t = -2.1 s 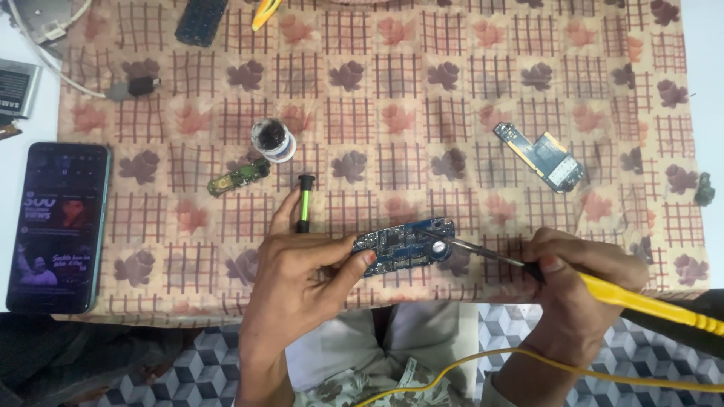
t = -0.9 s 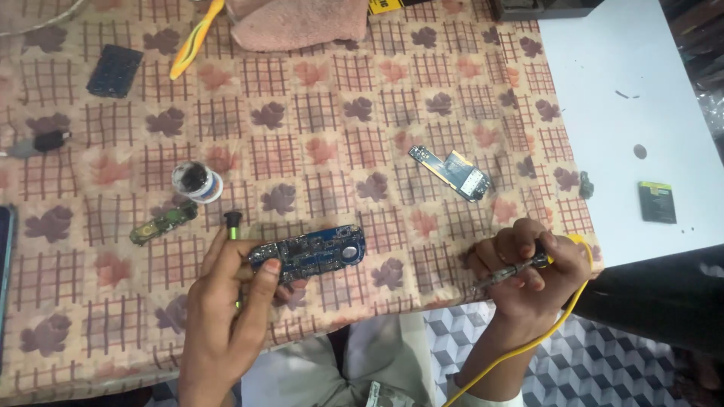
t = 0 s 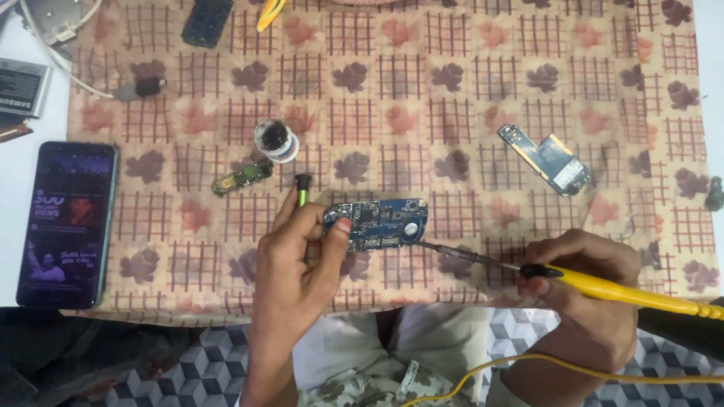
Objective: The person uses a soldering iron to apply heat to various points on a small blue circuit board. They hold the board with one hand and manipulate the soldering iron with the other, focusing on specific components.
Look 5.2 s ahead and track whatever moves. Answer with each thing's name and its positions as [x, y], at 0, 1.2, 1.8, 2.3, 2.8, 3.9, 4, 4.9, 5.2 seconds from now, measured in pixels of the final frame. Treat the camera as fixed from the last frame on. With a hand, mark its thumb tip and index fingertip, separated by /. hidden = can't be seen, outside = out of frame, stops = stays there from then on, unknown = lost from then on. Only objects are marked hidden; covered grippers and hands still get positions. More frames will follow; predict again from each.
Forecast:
yellow soldering iron: [588, 285] [590, 277] [584, 283] [580, 282] [579, 281] [571, 283] [577, 297] [555, 282] [548, 278]
right hand: [535, 281]/[536, 263] [539, 271]/[549, 258] [525, 269]/[521, 248] [533, 273]/[530, 251] [532, 273]/[525, 250] [524, 270]/[511, 243] [531, 279]/[519, 257] [507, 267]/[496, 245] [497, 275]/[490, 252]

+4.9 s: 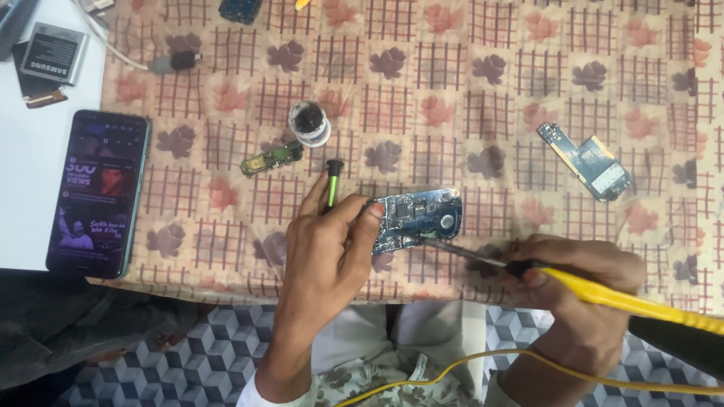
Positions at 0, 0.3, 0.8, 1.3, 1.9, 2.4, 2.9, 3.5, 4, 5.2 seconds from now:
yellow soldering iron: [586, 291] [578, 286] [591, 285] [582, 295] [582, 296] [584, 296] [582, 300] [574, 304] [557, 304] [507, 336]
left hand: [375, 204]/[373, 222] [378, 206]/[377, 218] [376, 204]/[372, 219] [374, 205]/[375, 215] [376, 208]/[378, 213] [377, 206]/[376, 216] [377, 208]/[378, 217] [375, 210]/[378, 213] [377, 212]/[380, 214] [366, 205]/[370, 207]
right hand: [535, 272]/[524, 249] [524, 279]/[517, 255] [542, 268]/[529, 253] [537, 286]/[527, 265] [536, 288]/[529, 265] [539, 285]/[531, 259] [532, 299]/[530, 267] [521, 304]/[520, 273] [512, 309]/[510, 272] [476, 302]/[477, 289]

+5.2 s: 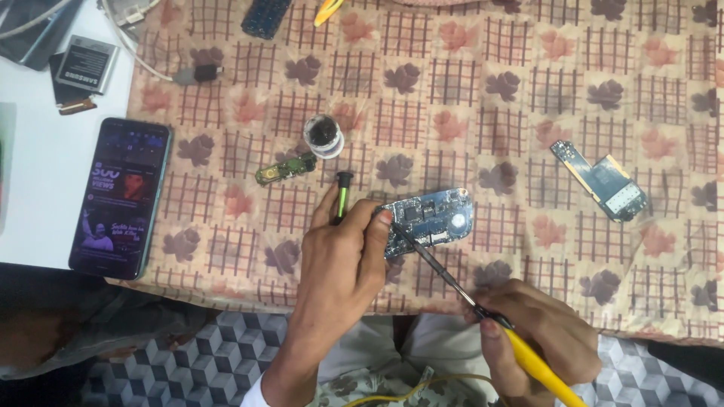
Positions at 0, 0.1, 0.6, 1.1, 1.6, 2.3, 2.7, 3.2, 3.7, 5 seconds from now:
right hand: [491, 316]/[492, 302] [492, 320]/[491, 308] [494, 321]/[495, 305] [492, 320]/[495, 312] [493, 314]/[500, 311] [492, 310]/[500, 302] [491, 317]/[500, 316] [494, 325]/[500, 318] [497, 322]/[499, 318] [499, 312]/[503, 308]

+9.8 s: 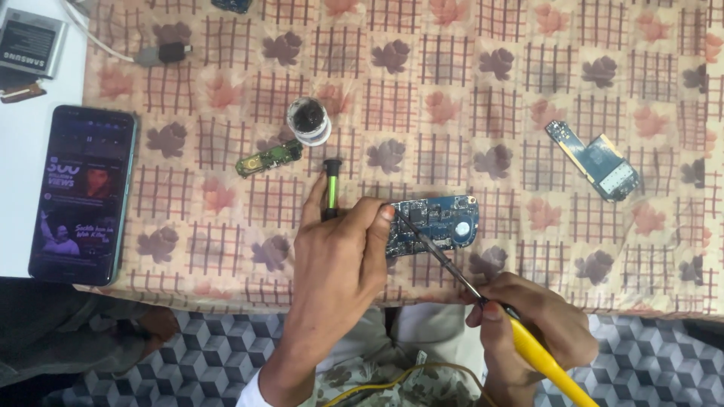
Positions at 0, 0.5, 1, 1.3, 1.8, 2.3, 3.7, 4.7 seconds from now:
yellow soldering iron: [528, 346] [536, 350] [527, 355] [527, 355] [521, 361] [530, 361] [521, 357] [557, 350]
right hand: [491, 295]/[494, 290] [500, 306]/[497, 298] [492, 312]/[487, 307] [489, 305]/[487, 300] [483, 305]/[486, 296] [498, 314]/[497, 303] [483, 304]/[487, 293] [519, 306]/[509, 301]

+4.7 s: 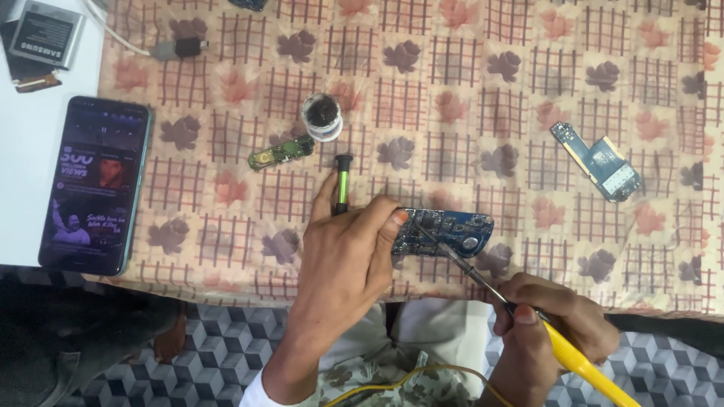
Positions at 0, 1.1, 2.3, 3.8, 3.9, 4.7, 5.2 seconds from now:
right hand: [527, 305]/[515, 301] [512, 302]/[511, 296] [514, 301]/[510, 296] [519, 298]/[511, 296] [514, 297]/[511, 295] stops

